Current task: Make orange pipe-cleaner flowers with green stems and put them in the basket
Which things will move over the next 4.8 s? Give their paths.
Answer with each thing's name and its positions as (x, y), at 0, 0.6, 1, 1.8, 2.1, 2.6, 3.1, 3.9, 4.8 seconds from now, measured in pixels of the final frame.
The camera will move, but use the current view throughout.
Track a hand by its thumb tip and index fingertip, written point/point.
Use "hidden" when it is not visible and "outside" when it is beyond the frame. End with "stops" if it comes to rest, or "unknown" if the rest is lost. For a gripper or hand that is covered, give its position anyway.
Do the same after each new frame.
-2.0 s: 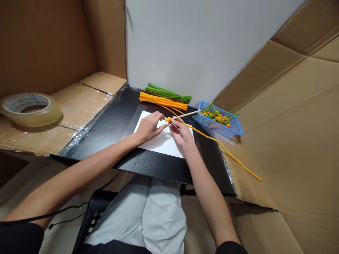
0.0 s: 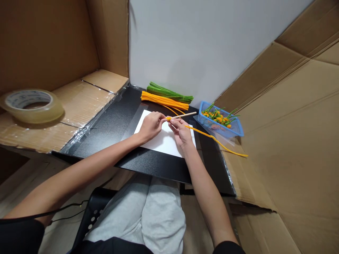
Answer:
long orange pipe cleaner: (208, 135) (211, 136) (210, 134) (214, 146) (213, 145) (216, 144) (215, 147) (208, 151) (208, 150)
left hand: (166, 119)/(165, 121) (170, 121)/(164, 127) (168, 124)/(166, 128) (169, 124)/(166, 125) (167, 125)/(167, 119) stops

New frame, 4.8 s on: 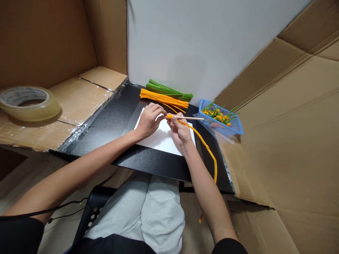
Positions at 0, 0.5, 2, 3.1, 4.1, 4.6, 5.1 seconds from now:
long orange pipe cleaner: (208, 148) (209, 148) (205, 152) (208, 150) (204, 154) (204, 153) (203, 149)

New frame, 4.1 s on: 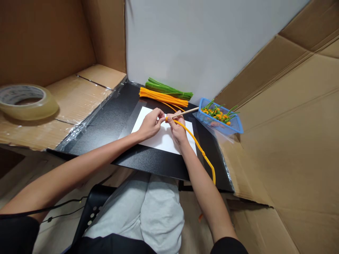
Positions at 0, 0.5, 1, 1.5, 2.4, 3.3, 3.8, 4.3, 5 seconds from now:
thin wooden stick: (180, 114) (179, 115) (178, 118) (177, 118) (176, 111) (172, 109) (177, 111) (177, 113) (173, 111)
long orange pipe cleaner: (203, 153) (204, 153) (203, 148) (203, 148) (208, 140) (202, 129) (200, 124) (198, 125) (193, 120)
left hand: (166, 117)/(163, 119) (165, 118)/(164, 118) (168, 118)/(170, 120) (166, 115)/(165, 117) (170, 122)/(168, 125) (167, 119)/(166, 119) (170, 121)/(167, 124) (172, 126)/(168, 122) (170, 124)/(167, 124)

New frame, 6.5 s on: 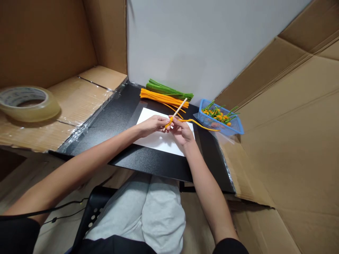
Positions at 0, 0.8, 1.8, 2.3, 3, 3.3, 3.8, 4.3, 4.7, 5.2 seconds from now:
long orange pipe cleaner: (190, 121) (189, 120) (186, 119) (186, 119) (184, 118) (182, 117) (187, 117) (183, 118) stops
left hand: (174, 121)/(171, 128) (172, 125)/(171, 124) (175, 121)/(170, 126) (174, 121)/(172, 128) (171, 123)/(168, 122) (172, 124)/(171, 126) (173, 124)/(167, 122) (175, 121)/(172, 128) (176, 123)/(171, 126) (172, 122)/(170, 123)

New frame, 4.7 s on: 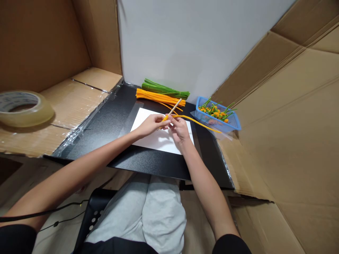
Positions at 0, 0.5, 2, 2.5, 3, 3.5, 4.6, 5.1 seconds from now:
left hand: (172, 122)/(168, 125) (168, 121)/(166, 122) (171, 122)/(168, 125) (172, 125)/(169, 127) (168, 114)/(164, 126) (165, 115)/(161, 124) (163, 108)/(158, 126) (168, 112)/(164, 121)

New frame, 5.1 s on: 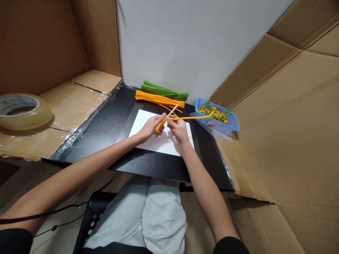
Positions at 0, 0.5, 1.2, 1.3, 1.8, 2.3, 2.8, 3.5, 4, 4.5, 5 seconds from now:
long orange pipe cleaner: (177, 119) (176, 119) (175, 120) (175, 120) (174, 120) (175, 121) (176, 121) (174, 121) (169, 120) stops
left hand: (168, 114)/(164, 123) (166, 122)/(165, 120) (163, 120)/(163, 119) (163, 120)/(163, 120) (165, 120)/(162, 119) (168, 120)/(164, 123) (167, 123)/(162, 122) (169, 123)/(165, 122) (165, 121)/(163, 117) (167, 120)/(163, 116) (165, 120)/(163, 119)

